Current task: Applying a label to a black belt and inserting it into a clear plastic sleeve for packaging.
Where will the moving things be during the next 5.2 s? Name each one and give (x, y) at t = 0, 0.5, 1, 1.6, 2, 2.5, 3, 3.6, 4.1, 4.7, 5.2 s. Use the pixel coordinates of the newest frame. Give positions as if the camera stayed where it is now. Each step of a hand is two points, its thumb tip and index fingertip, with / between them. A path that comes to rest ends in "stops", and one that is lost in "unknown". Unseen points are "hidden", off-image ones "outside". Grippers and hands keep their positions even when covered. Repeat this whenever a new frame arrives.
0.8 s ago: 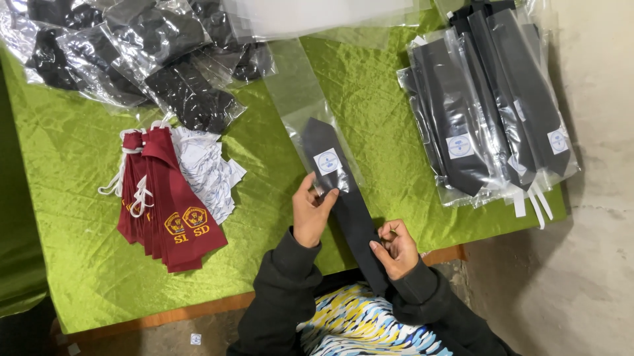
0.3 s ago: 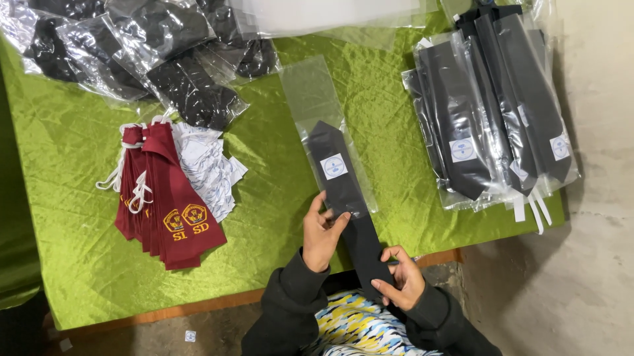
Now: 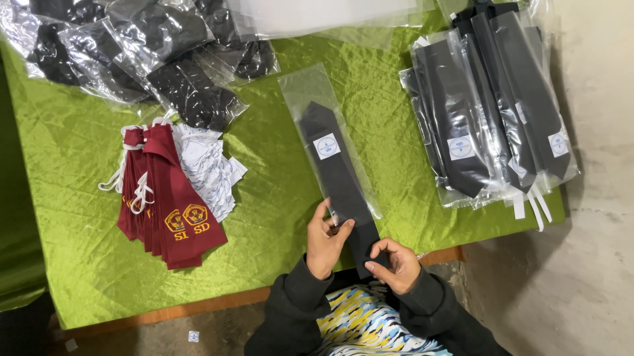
black necktie with white label: (342, 188) (334, 174) (333, 172) (333, 178) (331, 179) (331, 179) (331, 181) stops
clear plastic sleeve: (330, 144) (331, 152) (332, 157) (328, 166) stops
left hand: (351, 222)/(330, 196) (350, 230)/(329, 203) (350, 233)/(332, 206) (346, 243)/(320, 218) (356, 254)/(345, 234) (359, 257)/(348, 237) (358, 258)/(349, 236) (357, 258)/(350, 237) (357, 257)/(350, 236) (359, 259)/(349, 236) (358, 263)/(348, 240)
right hand: (369, 265)/(373, 257) (368, 258)/(366, 239) (365, 253)/(365, 236) (369, 226)/(362, 211) (340, 225)/(323, 204) (319, 171)/(305, 143) (320, 153)/(310, 123) (319, 161)/(310, 134) (315, 141)/(304, 115) (329, 197)/(319, 168) (351, 263)/(346, 237)

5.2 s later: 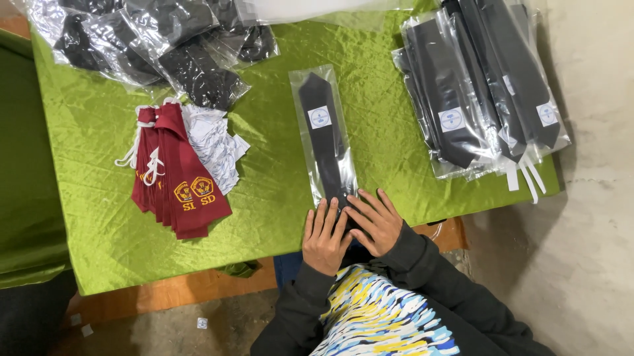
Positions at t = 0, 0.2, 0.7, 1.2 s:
left hand: (356, 230)/(347, 210) (358, 233)/(348, 208) (357, 232)/(347, 210) (331, 222)/(301, 201)
right hand: (350, 233)/(345, 209) (352, 235)/(352, 213) (356, 227)/(353, 214) (349, 239)/(348, 224)

